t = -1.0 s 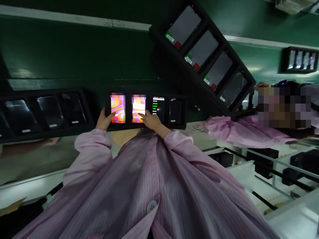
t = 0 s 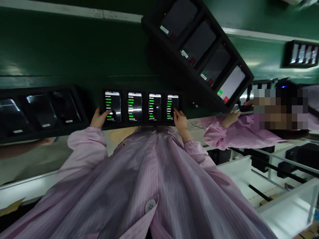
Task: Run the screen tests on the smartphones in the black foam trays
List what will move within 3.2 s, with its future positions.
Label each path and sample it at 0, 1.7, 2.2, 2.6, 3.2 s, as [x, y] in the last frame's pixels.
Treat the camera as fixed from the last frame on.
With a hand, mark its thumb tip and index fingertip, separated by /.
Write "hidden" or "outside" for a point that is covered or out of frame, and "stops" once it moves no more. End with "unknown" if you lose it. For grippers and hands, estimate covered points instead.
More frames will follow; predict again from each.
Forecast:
right hand: [173, 112]/[171, 108] [168, 108]/[166, 104] [139, 107]/[137, 103] [143, 111]/[141, 107] [136, 120]/[133, 116]

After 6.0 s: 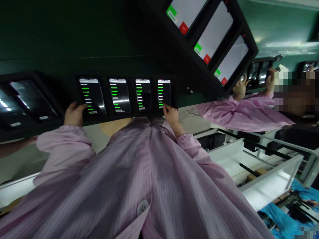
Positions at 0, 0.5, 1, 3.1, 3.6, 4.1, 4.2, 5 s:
right hand: [163, 106]/[161, 104] [154, 108]/[151, 105] [130, 110]/[128, 106] [211, 107]/[207, 102] unknown

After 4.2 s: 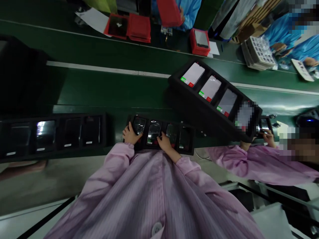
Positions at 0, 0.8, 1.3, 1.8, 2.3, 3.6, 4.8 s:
left hand: [140, 132]/[127, 122] [126, 134]/[124, 131] [125, 137]/[122, 132] [124, 138]/[121, 131] [125, 137]/[121, 131] [126, 134]/[124, 129] [126, 137]/[122, 130]
right hand: [157, 136]/[157, 132] [182, 142]/[183, 140] [163, 148]/[161, 144] [164, 147]/[163, 144] [175, 147]/[174, 145] [156, 146]/[153, 142] [156, 145]/[155, 141]

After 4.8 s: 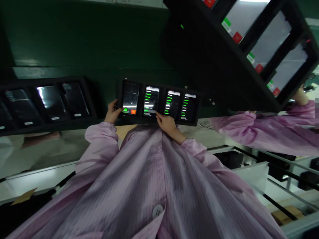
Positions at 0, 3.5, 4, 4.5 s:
left hand: [123, 108]/[118, 100] [129, 108]/[120, 102] [128, 105]/[118, 103] [127, 114]/[119, 107]
right hand: [157, 117]/[155, 111] [158, 109]/[158, 104] [186, 108]/[188, 102] [160, 120]/[157, 115]

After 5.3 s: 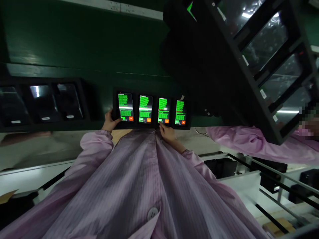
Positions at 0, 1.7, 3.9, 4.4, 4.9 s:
left hand: [123, 118]/[113, 109] [118, 112]/[111, 108] unknown
right hand: [159, 126]/[158, 122] [180, 125]/[179, 121] [163, 124]/[161, 120] [161, 123]/[160, 119] [145, 121]/[144, 118]

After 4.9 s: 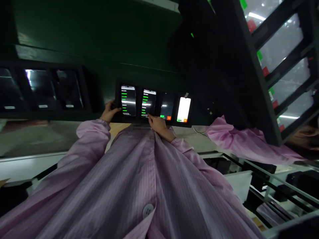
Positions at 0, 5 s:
black foam tray of four phones: [34, 90] [62, 98]
right hand: [147, 117]/[145, 113] [108, 104]/[108, 102]

